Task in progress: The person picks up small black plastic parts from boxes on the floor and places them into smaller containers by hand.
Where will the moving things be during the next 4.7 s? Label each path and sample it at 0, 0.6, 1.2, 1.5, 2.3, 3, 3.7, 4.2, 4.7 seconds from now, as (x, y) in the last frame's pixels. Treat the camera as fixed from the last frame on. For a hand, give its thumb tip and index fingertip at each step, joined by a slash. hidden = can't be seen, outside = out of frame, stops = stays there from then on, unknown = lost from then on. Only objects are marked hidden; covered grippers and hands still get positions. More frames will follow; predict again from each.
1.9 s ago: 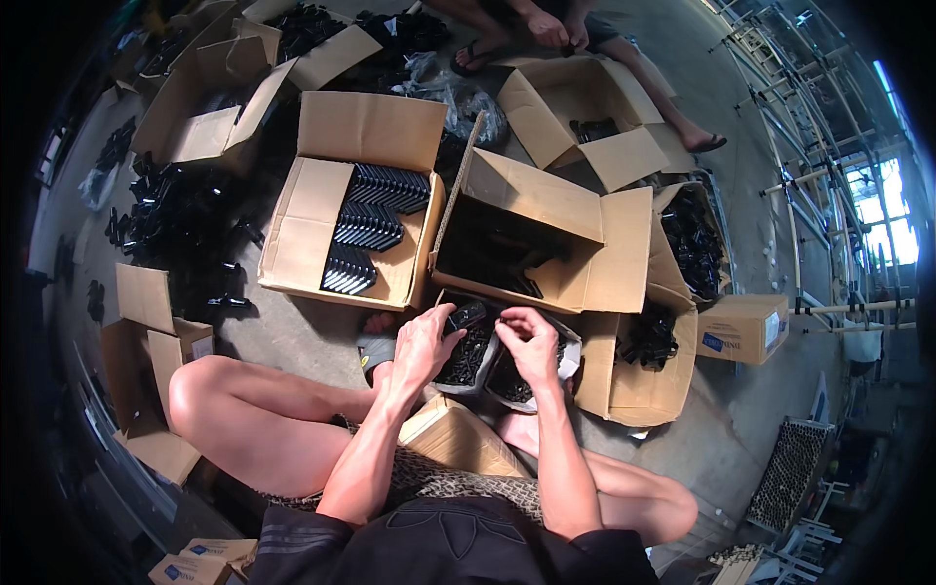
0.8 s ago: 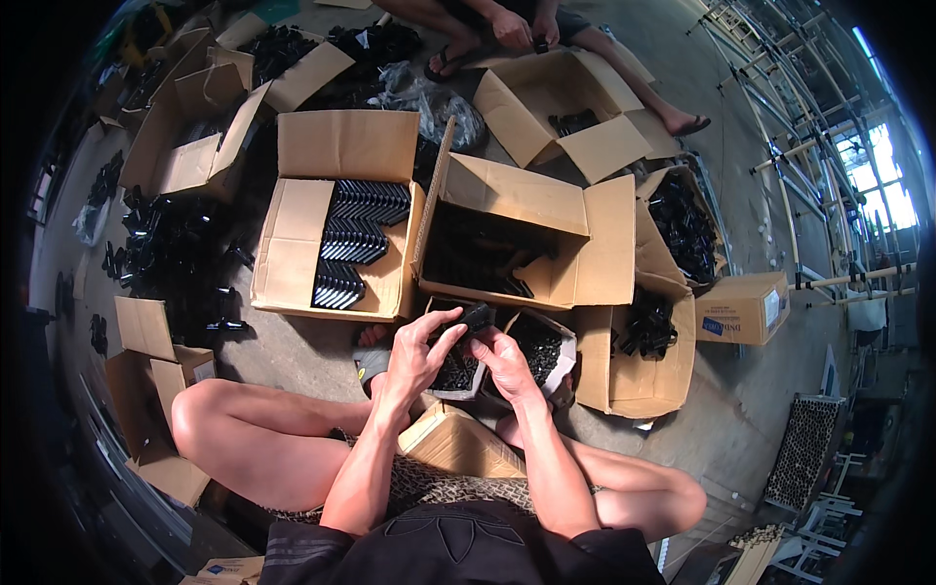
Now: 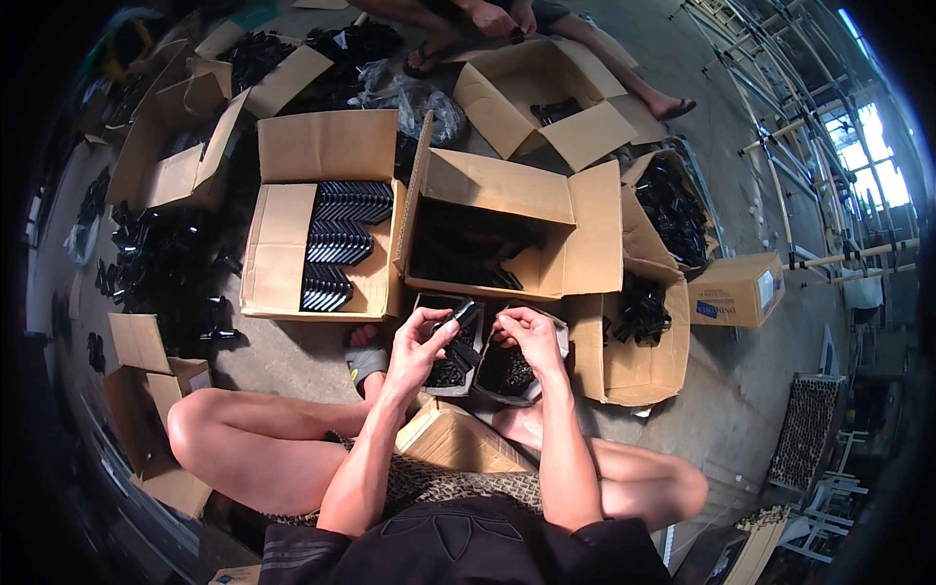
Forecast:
black pipe joint connector: (458, 328) (455, 324) (458, 326) (459, 326) (454, 321) (450, 317) (451, 313) (442, 312) (439, 310)
left hand: (453, 327)/(451, 317) (443, 318)/(443, 313) (447, 320)/(446, 316) (449, 322)/(445, 318) (446, 321)/(440, 317) (445, 320)/(437, 315) (444, 321)/(437, 315) (436, 320)/(429, 316) (434, 318)/(427, 317)
right hand: (504, 317)/(498, 316) (501, 374)/(506, 370) (500, 370)/(506, 372) (494, 327)/(494, 325) (462, 329)/(464, 320) (458, 326)/(459, 321) (461, 318)/(461, 325) (453, 320)/(454, 327) (447, 322)/(448, 327)

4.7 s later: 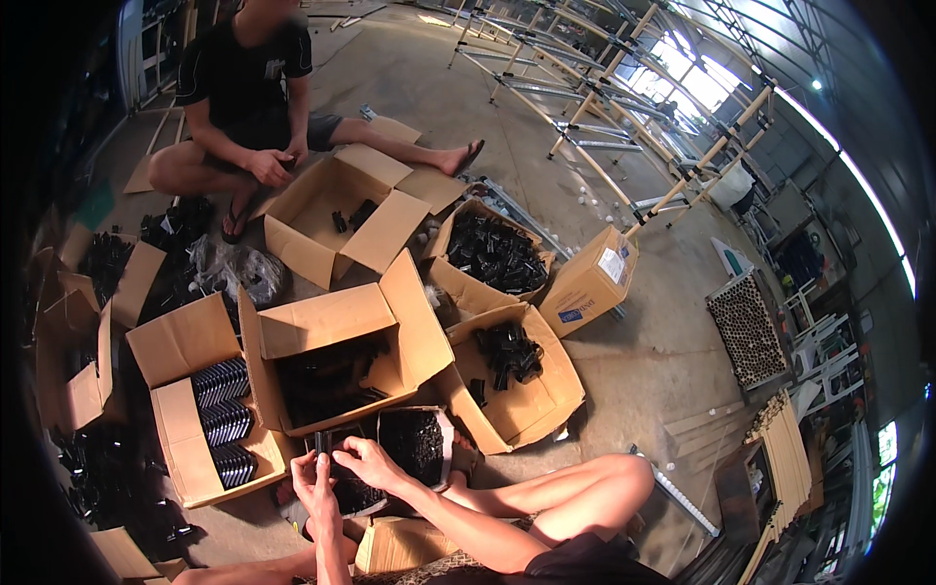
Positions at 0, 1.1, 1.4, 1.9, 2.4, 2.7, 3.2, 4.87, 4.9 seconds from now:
black pipe joint connector: (323, 448) (326, 446) (328, 447) (328, 445) (341, 453) (341, 450) (350, 464) (240, 442) (240, 442)
left hand: (321, 456)/(316, 457) (324, 456)/(318, 455) (326, 456)/(320, 455) (325, 455)/(320, 454) (338, 460)/(332, 461) (334, 457)/(331, 459) (339, 463)/(337, 461) (229, 417)/(231, 425) (226, 417)/(228, 424)
right hand: (335, 454)/(341, 457) (338, 453)/(339, 452) (338, 449)/(348, 458) (339, 454)/(347, 459) (350, 457)/(359, 465) (345, 459)/(347, 464) (354, 470)/(349, 466) (375, 388)/(377, 386) (374, 387)/(376, 385)

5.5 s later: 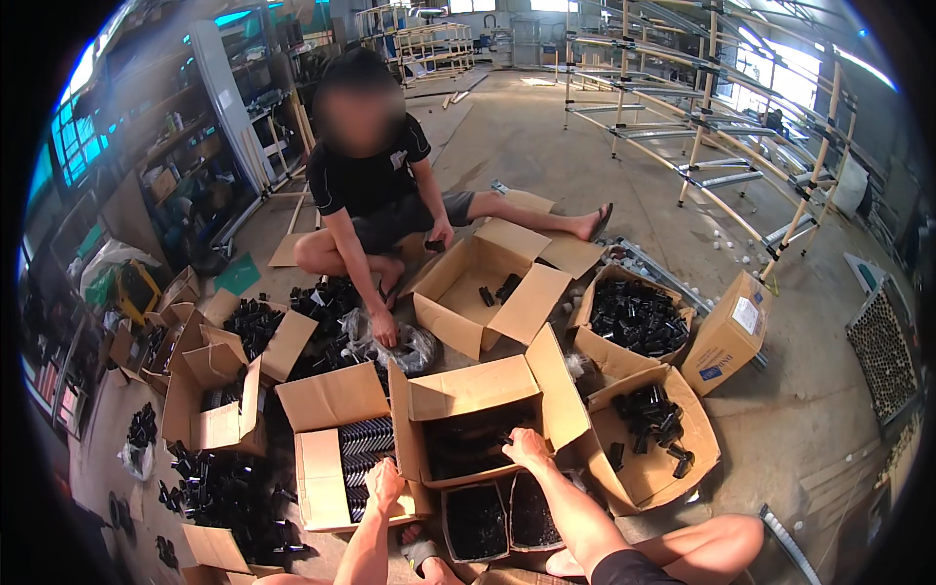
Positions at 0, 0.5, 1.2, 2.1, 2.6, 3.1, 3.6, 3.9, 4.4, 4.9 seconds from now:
black pipe joint connector: hidden (387, 480) (420, 481) (439, 501) (465, 509) (451, 524) (464, 522) stops
left hand: (397, 469)/(391, 471) (379, 475)/(379, 477) (402, 489)/(417, 488) (443, 503)/(444, 503) (475, 517)/(462, 505) (466, 535)/(448, 526) (475, 530)/(458, 528) stops
right hand: (505, 448)/(513, 439) (506, 441)/(513, 433) (443, 497)/(439, 484) (453, 509)/(452, 499) (474, 510)/(463, 501) (462, 527)/(452, 519) (488, 533)/(483, 527) (482, 540)/(481, 532) (480, 543)/(479, 538) (475, 539)/(474, 539)

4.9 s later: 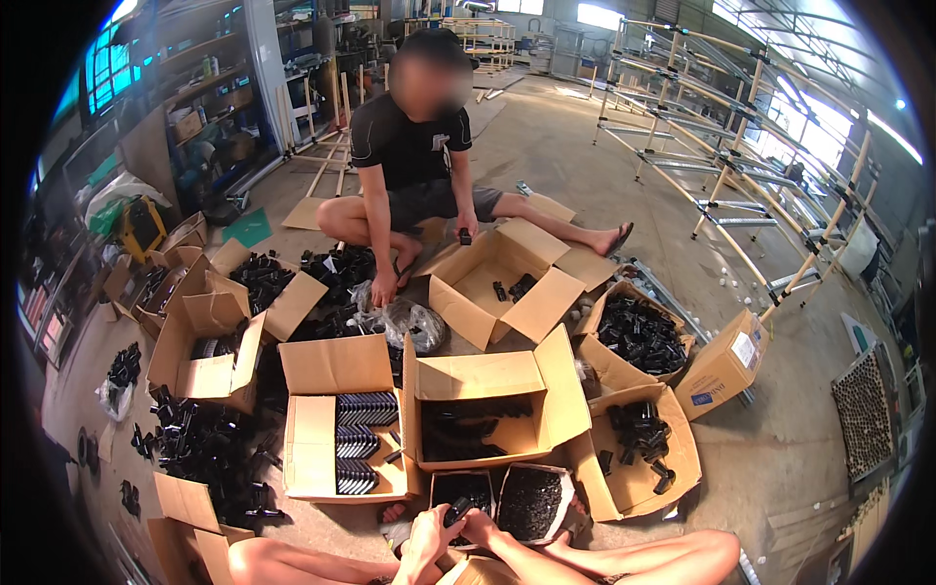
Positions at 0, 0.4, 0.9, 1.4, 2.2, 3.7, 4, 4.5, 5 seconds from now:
black pipe joint connector: (456, 512) (446, 503) (449, 511) (448, 513) (449, 488) stops
left hand: (465, 522)/(453, 514) (452, 514)/(441, 498) (459, 519)/(452, 501) (460, 518)/(453, 507) (450, 499)/(437, 484) (445, 493)/(443, 491) stops
right hand: (456, 526)/(454, 526) (473, 486)/(468, 474) (449, 503)/(452, 499) (448, 507)/(453, 502) (459, 503)/(450, 489) (461, 495)/(457, 486) (517, 513)/(528, 505) (517, 514)/(524, 504) (511, 515)/(518, 508)

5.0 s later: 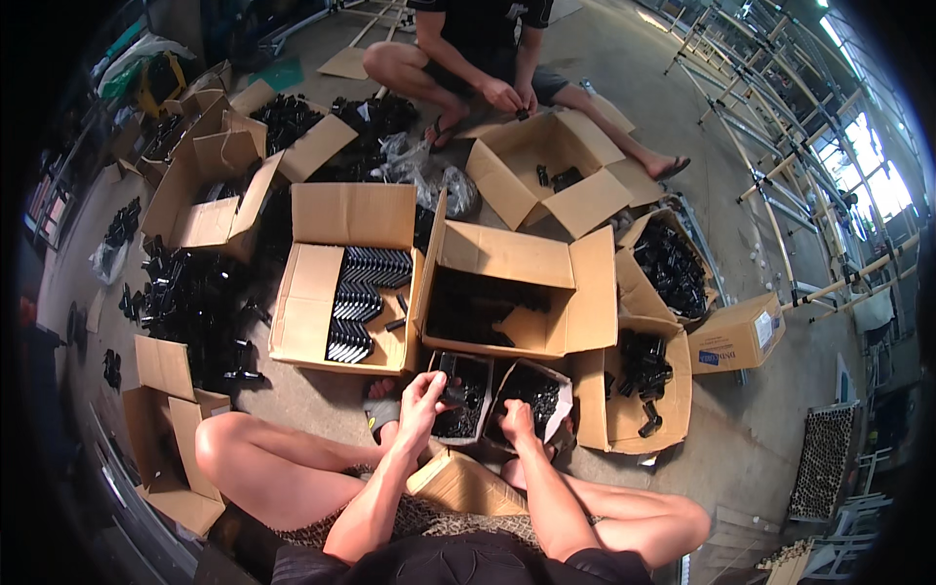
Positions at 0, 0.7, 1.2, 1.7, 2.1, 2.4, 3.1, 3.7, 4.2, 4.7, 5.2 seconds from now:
right hand: (497, 414)/(504, 408) (487, 381)/(477, 377) (467, 385)/(468, 374) (462, 385)/(464, 377) (457, 380)/(461, 377) stops

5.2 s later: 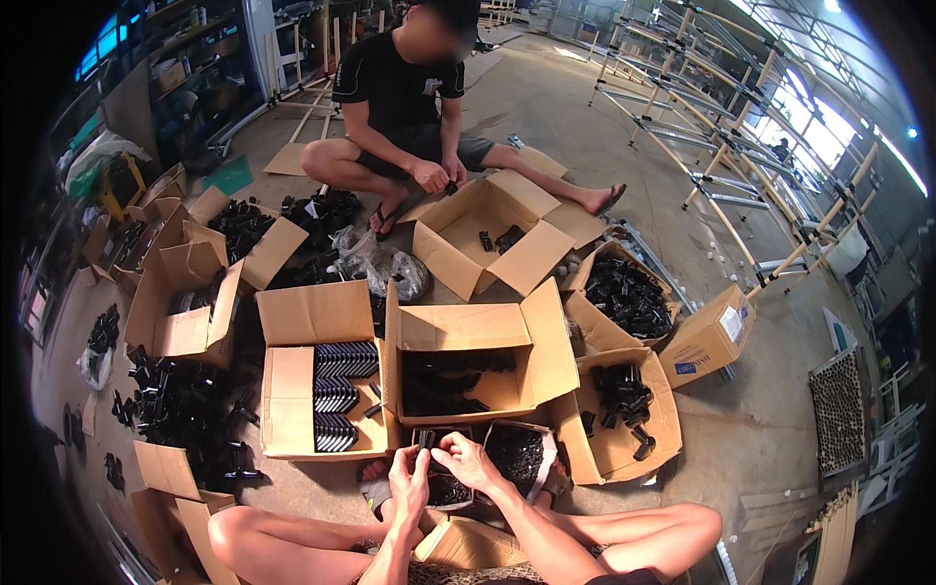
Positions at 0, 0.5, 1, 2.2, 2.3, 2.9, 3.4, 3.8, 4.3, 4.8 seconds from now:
black pipe joint connector: (426, 443) (424, 453) (455, 466) (441, 461) (441, 460) (434, 464) (428, 466) (438, 470) (436, 461) (439, 446)
left hand: (424, 452)/(421, 448) (418, 451)/(422, 457) (461, 480)/(450, 454) (445, 473)/(431, 456) (445, 473)/(432, 457) (436, 476)/(426, 461) (438, 476)/(427, 462) (442, 481)/(431, 462) (436, 468)/(429, 450) (424, 457)/(422, 440)
right hand: (436, 450)/(441, 450) (432, 459)/(437, 460) (456, 441)/(453, 460) (442, 495)/(445, 492) (441, 495)/(444, 493) (442, 448)/(441, 440) (434, 467)/(431, 456) (457, 468)/(447, 451) (449, 468)/(441, 458) (454, 455)/(445, 434)

